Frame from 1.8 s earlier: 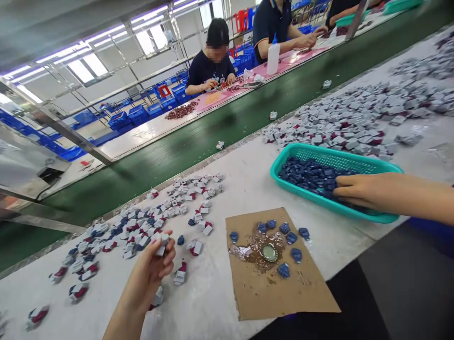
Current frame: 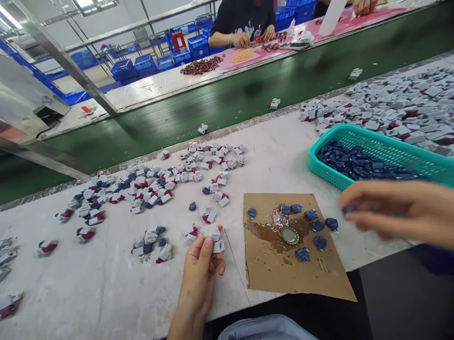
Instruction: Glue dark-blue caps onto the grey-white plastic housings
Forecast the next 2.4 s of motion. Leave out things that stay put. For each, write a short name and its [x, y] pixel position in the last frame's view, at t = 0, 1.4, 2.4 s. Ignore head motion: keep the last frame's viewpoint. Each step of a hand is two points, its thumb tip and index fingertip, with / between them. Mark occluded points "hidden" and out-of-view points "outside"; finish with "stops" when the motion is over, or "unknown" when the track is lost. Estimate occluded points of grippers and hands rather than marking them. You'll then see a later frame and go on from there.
grey-white plastic housing: [214, 239] [262, 281] [257, 283]
dark-blue cap: [350, 208] [282, 279] [264, 306]
left hand: [214, 235]/[221, 234] [277, 294]/[261, 270] [232, 254]/[242, 252]
right hand: [337, 223]/[326, 223] [276, 287]/[280, 285] [259, 228]/[227, 273]

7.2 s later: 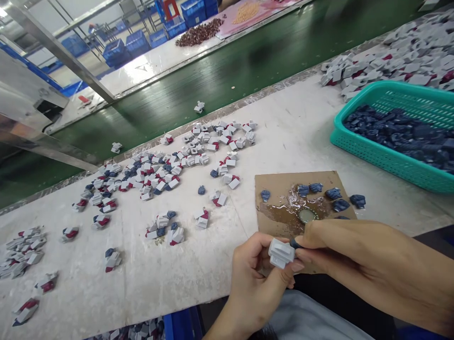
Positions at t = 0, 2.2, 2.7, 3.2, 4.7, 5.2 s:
grey-white plastic housing: [199, 107] [199, 107] [119, 102] [217, 186] [247, 234] [249, 219]
dark-blue cap: hidden hidden hidden [391, 163] hidden [311, 228]
left hand: [311, 257]/[288, 252] [124, 133]/[124, 138] [138, 132]/[135, 136] [207, 185]/[208, 178] [262, 248]/[240, 234] [248, 224]/[246, 208]

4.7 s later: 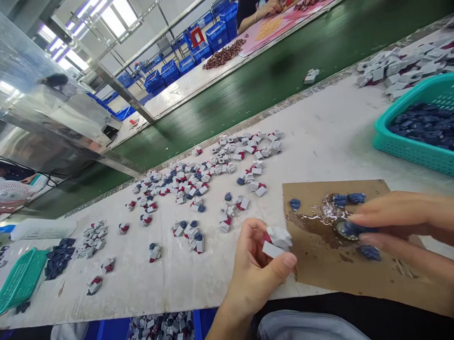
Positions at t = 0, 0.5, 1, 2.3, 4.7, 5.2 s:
grey-white plastic housing: [277, 242] [283, 225] [292, 238] [297, 259] hidden hidden
dark-blue cap: hidden [351, 238] [323, 240] hidden hidden hidden
grey-white plastic housing: [311, 76] [311, 76] [311, 76] [311, 76] [190, 131] [220, 217]
left hand: [294, 250]/[270, 238] [279, 228]/[276, 214] [310, 248]/[296, 236] [283, 250]/[303, 253] [198, 126]/[194, 127] [221, 217]/[217, 207]

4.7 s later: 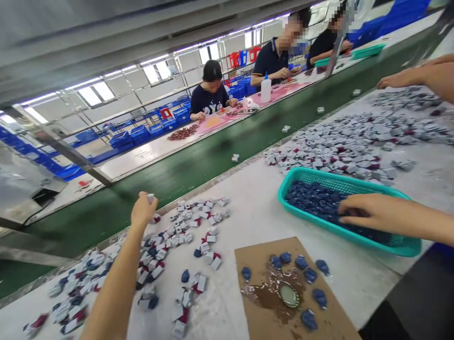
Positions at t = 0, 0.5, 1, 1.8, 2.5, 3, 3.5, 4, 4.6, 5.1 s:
grey-white plastic housing: [150, 198] [171, 322] [196, 339] outside outside outside outside outside outside outside
dark-blue cap: hidden hidden hidden [320, 243] [284, 305] outside outside outside outside outside
grey-white plastic housing: [235, 158] [235, 158] [235, 158] [235, 158] [235, 158] [235, 158] [235, 158] [235, 158] [235, 158] [130, 214]
left hand: [158, 196]/[155, 196] [173, 319]/[171, 302] [199, 327]/[199, 300] [225, 337]/[218, 320] outside outside outside outside outside [131, 215]/[126, 211]
right hand: [333, 201]/[344, 216] [319, 208]/[320, 211] unknown

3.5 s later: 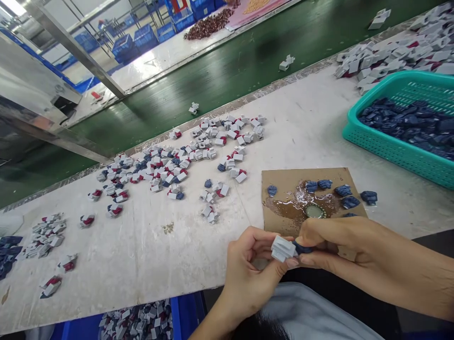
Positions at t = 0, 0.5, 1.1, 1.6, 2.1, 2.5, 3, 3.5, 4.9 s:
grey-white plastic housing: [284, 249] [277, 259] [158, 238] [147, 233] [133, 228] [119, 223] stops
dark-blue cap: [303, 247] [295, 264] [166, 239] [154, 232] [139, 223] [125, 215] stops
grey-white plastic housing: [194, 109] [194, 109] [194, 109] [147, 110] [164, 143] [194, 199] [271, 230] [277, 240] [274, 250]
dark-blue cap: hidden hidden hidden hidden outside outside [322, 208] hidden [294, 257]
left hand: [303, 260]/[283, 246] [286, 250]/[289, 264] [157, 236]/[169, 235] [148, 123]/[142, 120] unknown
right hand: [288, 251]/[309, 259] [265, 186]/[246, 211] [256, 196]/[230, 208] unknown

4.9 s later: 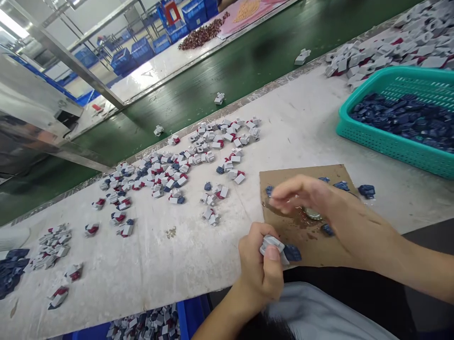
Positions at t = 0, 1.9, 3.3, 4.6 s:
grey-white plastic housing: [273, 248] [158, 219] stops
dark-blue cap: [292, 253] [164, 212] stops
grey-white plastic housing: [159, 130] hidden [270, 229] [271, 239]
dark-blue cap: hidden hidden [311, 213] [284, 244]
right hand: [294, 191]/[273, 212] [417, 134]/[417, 132] [308, 210]/[313, 221] [239, 168]/[230, 203]

